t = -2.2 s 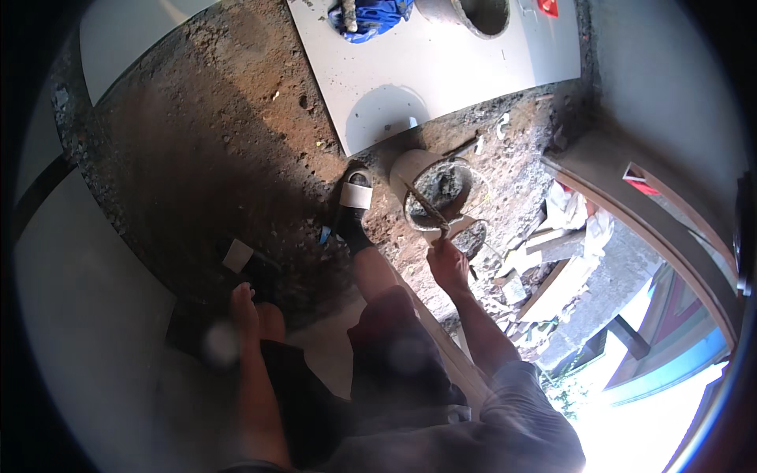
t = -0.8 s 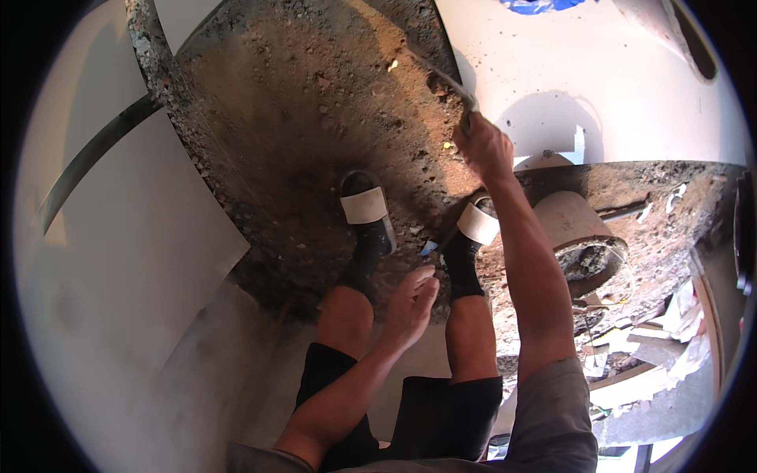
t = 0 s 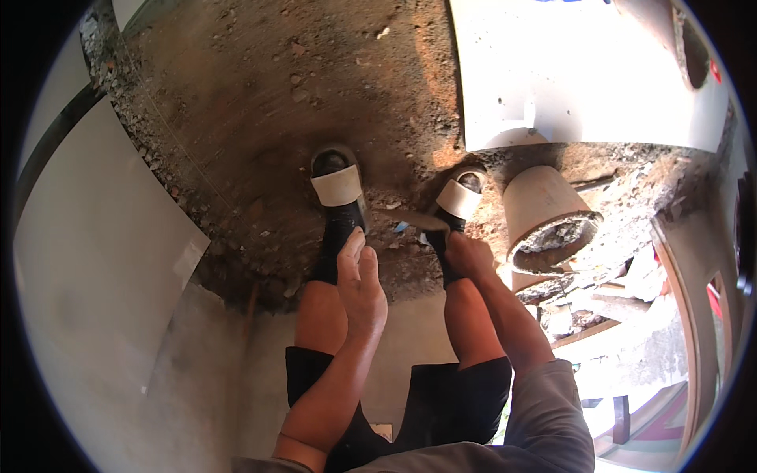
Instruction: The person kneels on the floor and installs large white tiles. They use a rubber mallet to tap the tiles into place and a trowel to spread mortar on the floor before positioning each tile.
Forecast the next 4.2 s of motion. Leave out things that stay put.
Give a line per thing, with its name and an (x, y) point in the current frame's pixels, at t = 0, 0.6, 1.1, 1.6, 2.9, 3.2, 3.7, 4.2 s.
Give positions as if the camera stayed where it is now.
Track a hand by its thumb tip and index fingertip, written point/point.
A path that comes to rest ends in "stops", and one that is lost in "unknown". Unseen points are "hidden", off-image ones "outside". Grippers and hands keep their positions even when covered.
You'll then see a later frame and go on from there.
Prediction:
metal trowel with wooden handle: (412, 220) (624, 245) (609, 280) (535, 209) (392, 38) (368, 34) (246, 27) (332, 311)
beige mortar bucket with wire handle: (549, 220) (534, 218) (551, 223) (317, 222) (251, 98) (219, 102) (170, 112) (228, 326)
left hand: (367, 251)/(361, 236) (422, 249)/(415, 240) (514, 235)/(496, 235) (218, 321)/(265, 314) (181, 91)/(146, 95) (167, 101)/(139, 110) (131, 163)/(132, 167) (204, 261)/(220, 248)
right hand: (449, 246)/(453, 244) (596, 269)/(600, 259) (570, 317)/(563, 318) (452, 386)/(450, 379) (321, 90)/(365, 106) (287, 82)/(330, 89) (220, 109)/(262, 86) (393, 440)/(389, 411)

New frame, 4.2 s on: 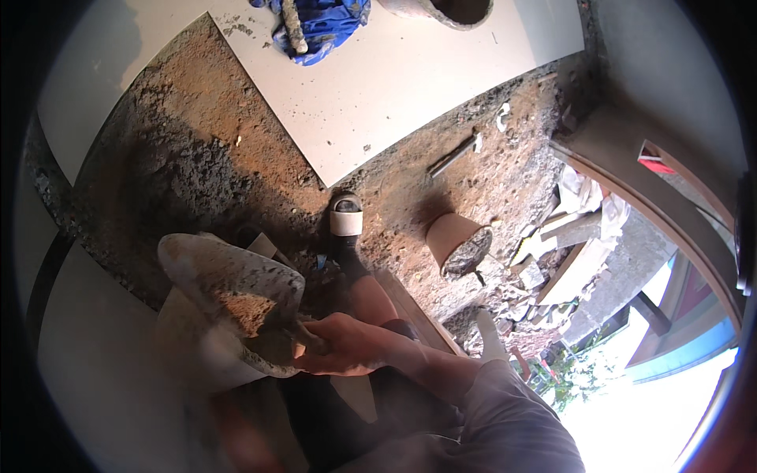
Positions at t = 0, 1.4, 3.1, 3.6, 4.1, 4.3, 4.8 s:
metal trowel with wooden handle: (237, 290) (363, 160) (155, 174) (114, 174) (128, 201) (142, 189) (179, 207)
beige mortar bucket with wire handle: (207, 337) (517, 229) hidden hidden hidden hidden hidden
left hand: (190, 332)/(198, 324) (311, 435)/(306, 441) (154, 269)/(142, 276) stops
right hand: (299, 361)/(297, 349) (397, 208)/(402, 201) (173, 164)/(175, 147) (131, 184)/(145, 174) (140, 208)/(149, 188) (164, 194)/(178, 179) (203, 230)/(216, 216)

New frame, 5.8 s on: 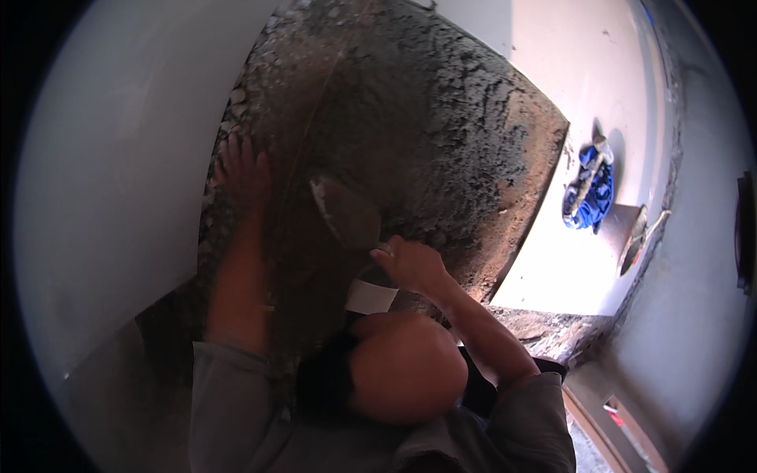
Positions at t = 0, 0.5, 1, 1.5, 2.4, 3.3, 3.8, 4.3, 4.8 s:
metal trowel with wooden handle: (348, 214) (502, 139) (519, 118) (528, 146) (473, 80) (450, 73) (406, 93) (531, 139) (470, 175)
right hand: (384, 247)/(400, 244) (501, 179)/(507, 188) (531, 146)/(533, 162) (533, 178)/(533, 191) (487, 122)/(496, 130) (460, 102)/(469, 103) (423, 136)/(431, 142) (537, 170)/(539, 180) (479, 226)/(487, 225)

